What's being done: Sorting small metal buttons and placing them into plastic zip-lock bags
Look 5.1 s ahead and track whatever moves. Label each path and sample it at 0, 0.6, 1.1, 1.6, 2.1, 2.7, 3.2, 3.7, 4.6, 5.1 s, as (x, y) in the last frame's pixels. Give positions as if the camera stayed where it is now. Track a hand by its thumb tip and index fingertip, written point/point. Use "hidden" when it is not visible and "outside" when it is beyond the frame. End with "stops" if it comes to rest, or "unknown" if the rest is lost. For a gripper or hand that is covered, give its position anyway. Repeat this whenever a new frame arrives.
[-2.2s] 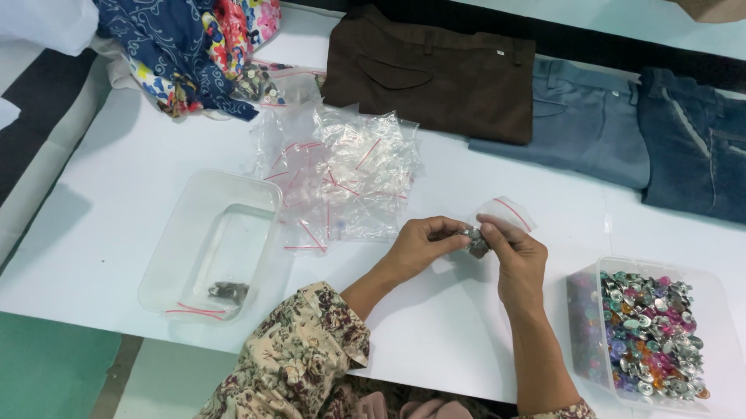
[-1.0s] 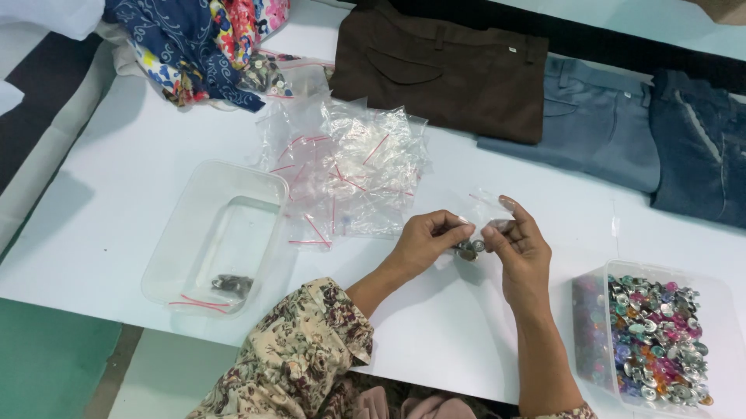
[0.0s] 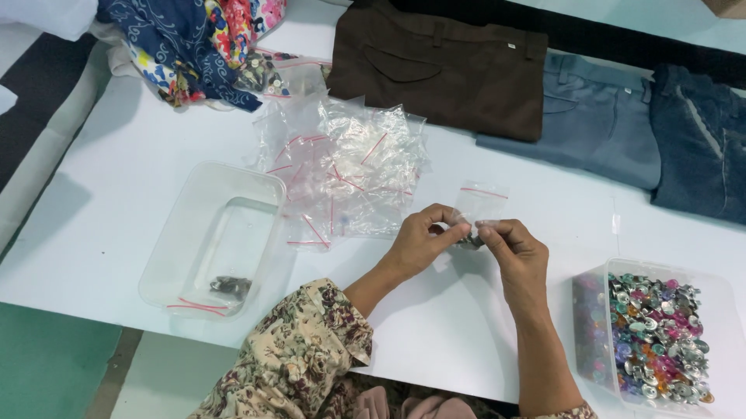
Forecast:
small zip-lock bag of metal buttons: (477, 218) (485, 231) (487, 224) (476, 217) (493, 214) (505, 216) (503, 220) stops
left hand: (470, 229)/(464, 228) (475, 236)/(467, 239) (474, 230)/(470, 234) (467, 220)/(468, 218) (469, 224)/(471, 224) (476, 241)/(474, 226) (475, 242)/(470, 230) (473, 239)/(471, 226) (468, 230)/(476, 223) (468, 232)/(471, 212)
right hand: (480, 227)/(477, 230) (488, 227)/(486, 230) (495, 223)/(488, 223) (472, 229)/(472, 223) (494, 221)/(486, 227) (487, 225)/(490, 220) (484, 225)/(488, 220) stops

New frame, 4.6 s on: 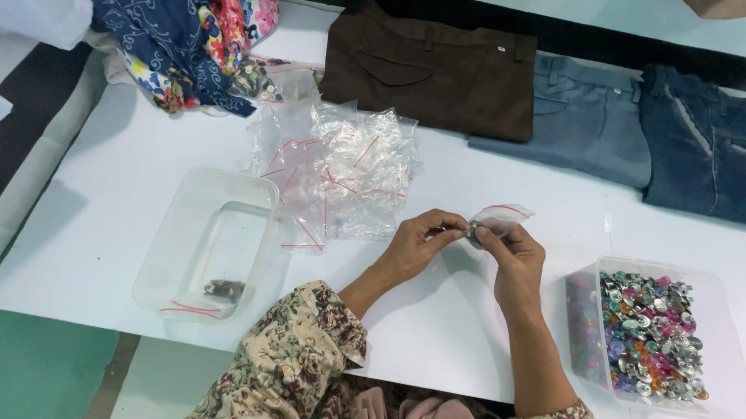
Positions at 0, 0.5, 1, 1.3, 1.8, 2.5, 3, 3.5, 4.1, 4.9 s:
small zip-lock bag of metal buttons: (494, 223) (491, 222) (475, 225) (476, 227) (475, 216) (463, 211) (465, 213) (466, 214) (480, 220) (477, 219)
left hand: (461, 231)/(468, 224) (461, 234)/(464, 213) (462, 227)/(456, 228) (463, 230)/(460, 238) (459, 224)/(458, 223) (454, 219)/(451, 221) (457, 223)/(454, 226) (458, 223)/(458, 224) (468, 233)/(463, 239) (463, 235)/(462, 236)

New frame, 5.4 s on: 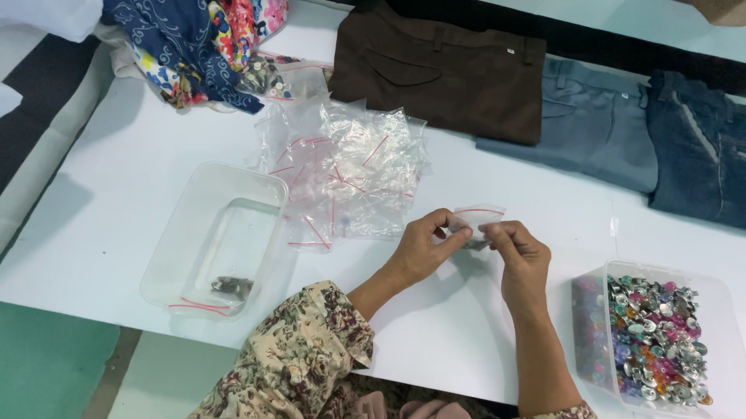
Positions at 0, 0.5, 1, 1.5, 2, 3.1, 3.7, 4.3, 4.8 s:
small zip-lock bag of metal buttons: (477, 227) (474, 232) (468, 238) (458, 242) (224, 336) (175, 313) (210, 301) (219, 305) (228, 310)
left hand: (469, 233)/(462, 234) (469, 235)/(465, 229) (467, 231)/(465, 222) (456, 237)/(457, 234) (210, 319)/(210, 287) (183, 276)/(183, 256) (247, 272)/(252, 265) (316, 253)/(321, 222) (585, 353)/(601, 340)
right hand: (491, 227)/(483, 234) (485, 229)/(480, 236) (479, 234)/(475, 240) (474, 240)/(472, 237) (291, 286)/(290, 284) (203, 288)/(216, 284) (206, 303)/(216, 298) (341, 267)/(337, 255) (626, 373)/(621, 349)

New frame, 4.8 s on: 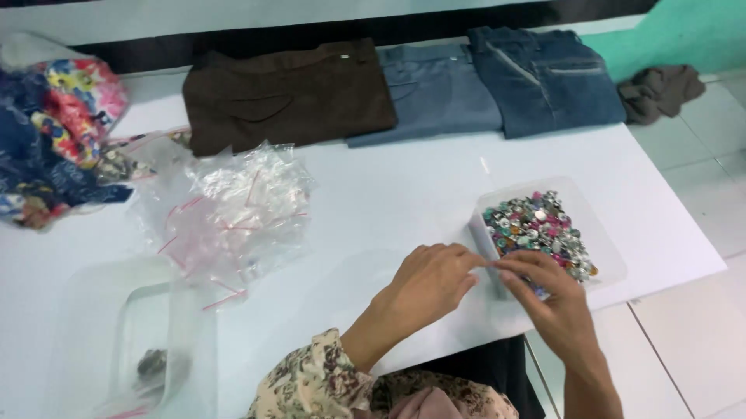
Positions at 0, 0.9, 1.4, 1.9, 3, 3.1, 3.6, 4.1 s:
left hand: (475, 279)/(485, 262) (508, 230)/(508, 232) (517, 227)/(513, 232) (503, 258)/(514, 236) (527, 215)/(530, 219) (525, 216)/(528, 220) (550, 220)/(546, 217) (538, 227)/(537, 223)
right hand: (503, 279)/(495, 262) (580, 243)/(555, 215) (565, 229)/(539, 208) (559, 279)/(551, 238) (578, 218)/(568, 213) (581, 222)/(567, 214) (568, 227)/(566, 224) (563, 231)/(559, 227)

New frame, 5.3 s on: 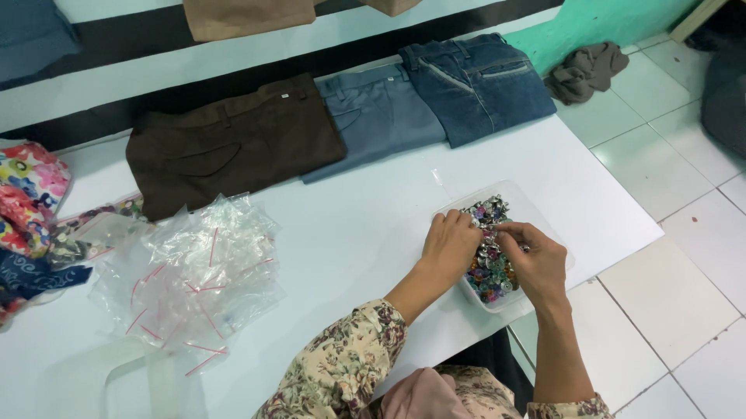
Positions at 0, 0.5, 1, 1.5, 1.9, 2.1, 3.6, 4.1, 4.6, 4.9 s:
dark round metal button: hidden hidden hidden hidden hidden hidden hidden hidden (371, 249) (348, 265)
dark round metal button: hidden hidden hidden hidden hidden hidden hidden hidden (400, 259) (356, 261)
left hand: (469, 240)/(472, 242) (460, 245)/(459, 247) (461, 253)/(456, 252) (459, 254)/(459, 253) (455, 246)/(458, 245) (454, 239)/(458, 237) (476, 227)/(479, 228) (488, 225)/(492, 224) (368, 252)/(365, 250) (342, 269)/(339, 268)
right hand: (501, 236)/(497, 227) (506, 236)/(504, 226) (509, 232)/(514, 229) (506, 239)/(509, 226) (507, 238)/(509, 226) (506, 238)/(507, 226) (531, 230)/(533, 221) (528, 232)/(528, 222) (404, 261)/(398, 253) (363, 260)/(355, 255)

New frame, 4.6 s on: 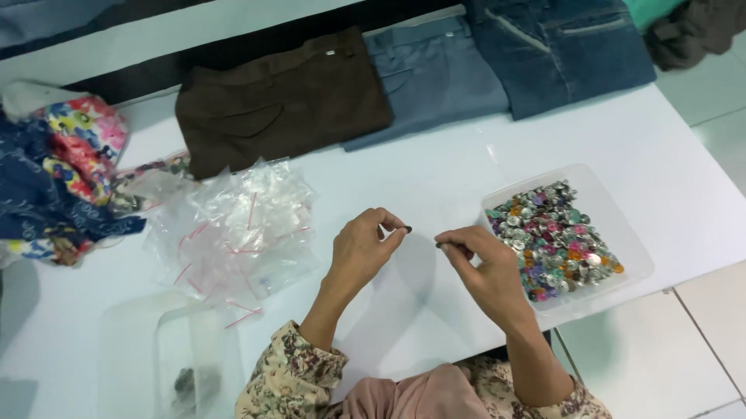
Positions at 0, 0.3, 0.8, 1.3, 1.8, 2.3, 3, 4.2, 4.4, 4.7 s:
dark round metal button: (408, 229) (383, 241) stops
dark round metal button: (438, 244) (391, 238) (392, 233) (393, 227) stops
left hand: (405, 233)/(401, 229) (376, 246)/(373, 244) (398, 228)/(396, 220) (547, 238)/(550, 234) (539, 224)/(544, 226) (530, 223)/(533, 220) (531, 213)/(527, 212) (539, 218)/(545, 215) (532, 210)/(539, 208) (529, 211)/(538, 207)
right hand: (443, 247)/(437, 238) (398, 239)/(391, 232) (428, 258)/(419, 243) (575, 237)/(575, 222) (579, 232)/(572, 224) (566, 240)/(556, 227) (565, 233)/(559, 222) (561, 230)/(560, 230) (564, 232)/(561, 227) (566, 228)/(560, 218)

